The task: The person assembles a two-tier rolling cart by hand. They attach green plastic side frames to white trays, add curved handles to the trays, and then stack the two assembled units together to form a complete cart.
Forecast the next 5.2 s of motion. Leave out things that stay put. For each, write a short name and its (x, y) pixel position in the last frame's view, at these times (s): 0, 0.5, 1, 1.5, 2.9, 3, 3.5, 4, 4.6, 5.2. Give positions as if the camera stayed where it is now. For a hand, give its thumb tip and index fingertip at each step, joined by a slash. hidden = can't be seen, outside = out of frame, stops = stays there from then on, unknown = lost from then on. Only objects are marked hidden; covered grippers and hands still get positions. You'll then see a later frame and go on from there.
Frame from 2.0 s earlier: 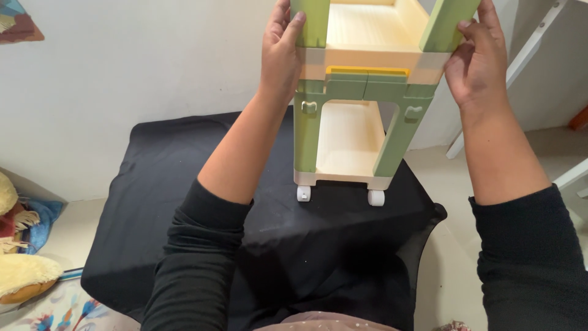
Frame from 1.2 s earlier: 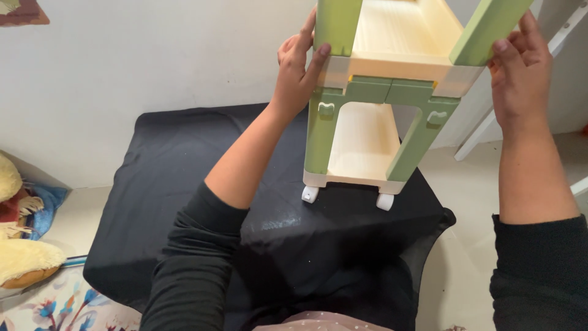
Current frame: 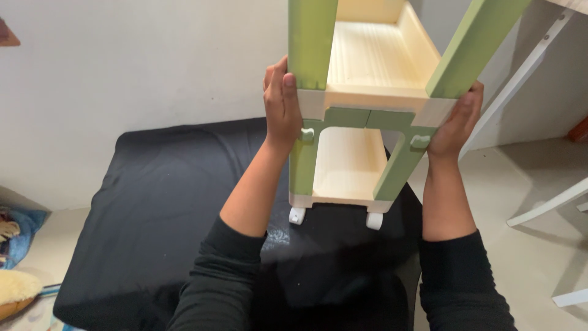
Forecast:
green and cream rolling cart: (367, 103) (357, 108) (296, 99) (282, 96) (153, 138) (153, 140) (171, 135) (105, 151) (94, 148) (96, 146)
left hand: (289, 75)/(296, 53) (302, 170)/(277, 142) (309, 204)/(283, 171) (271, 205)/(234, 179) (212, 255)/(196, 232) (209, 254)/(194, 231) (134, 235)/(136, 215) outside outside outside
right hand: (473, 92)/(453, 87) (406, 160)/(409, 143) (307, 174)/(311, 151) (256, 185)/(258, 156) (234, 217)/(257, 192) (229, 218)/(254, 194) (177, 253)/(173, 222) (200, 182)/(197, 176) (193, 131)/(193, 98) (193, 134)/(192, 102)

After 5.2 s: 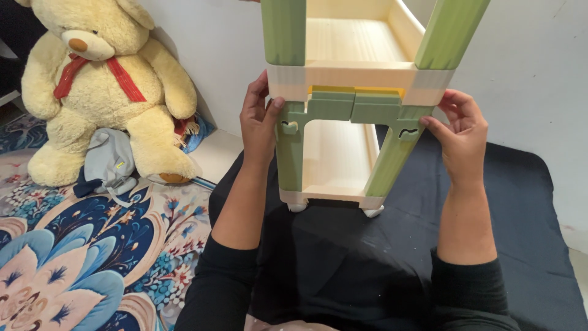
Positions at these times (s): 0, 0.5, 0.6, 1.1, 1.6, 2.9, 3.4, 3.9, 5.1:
green and cream rolling cart: (354, 99) (352, 96) (353, 97) (353, 92) (352, 94) (355, 98) (352, 96) (354, 89) (359, 87)
left hand: (283, 97)/(269, 71) (282, 95)/(266, 67) (283, 89)/(266, 59) (270, 76)/(267, 55) (252, 80)/(263, 69) (414, 94)/(399, 79) (295, 89)/(262, 58) (270, 70)/(273, 50) (294, 87)/(272, 59)
right hand: (422, 119)/(439, 92) (417, 118)/(448, 74) (433, 108)/(456, 63) (438, 92)/(453, 55) (442, 103)/(456, 64) (421, 134)/(393, 133) (437, 131)/(440, 102) (448, 99)/(458, 59) (438, 107)/(467, 78)

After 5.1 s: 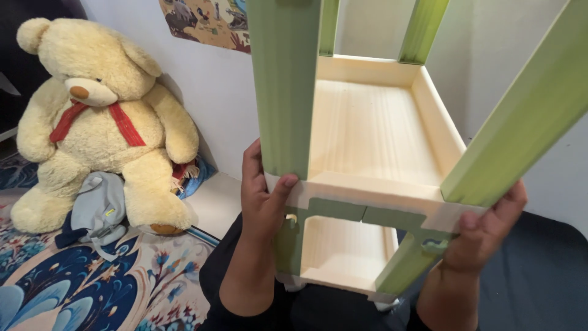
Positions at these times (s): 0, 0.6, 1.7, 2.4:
green and cream rolling cart: (372, 179) (364, 188) (354, 182) (371, 170)
left hand: (296, 176)/(272, 139) (300, 173)/(274, 137) (367, 274)/(316, 229) (336, 255)/(301, 212)
right hand: (471, 214)/(503, 173) (458, 209)/(474, 168) (341, 290)/(350, 254) (334, 288)/(338, 274)

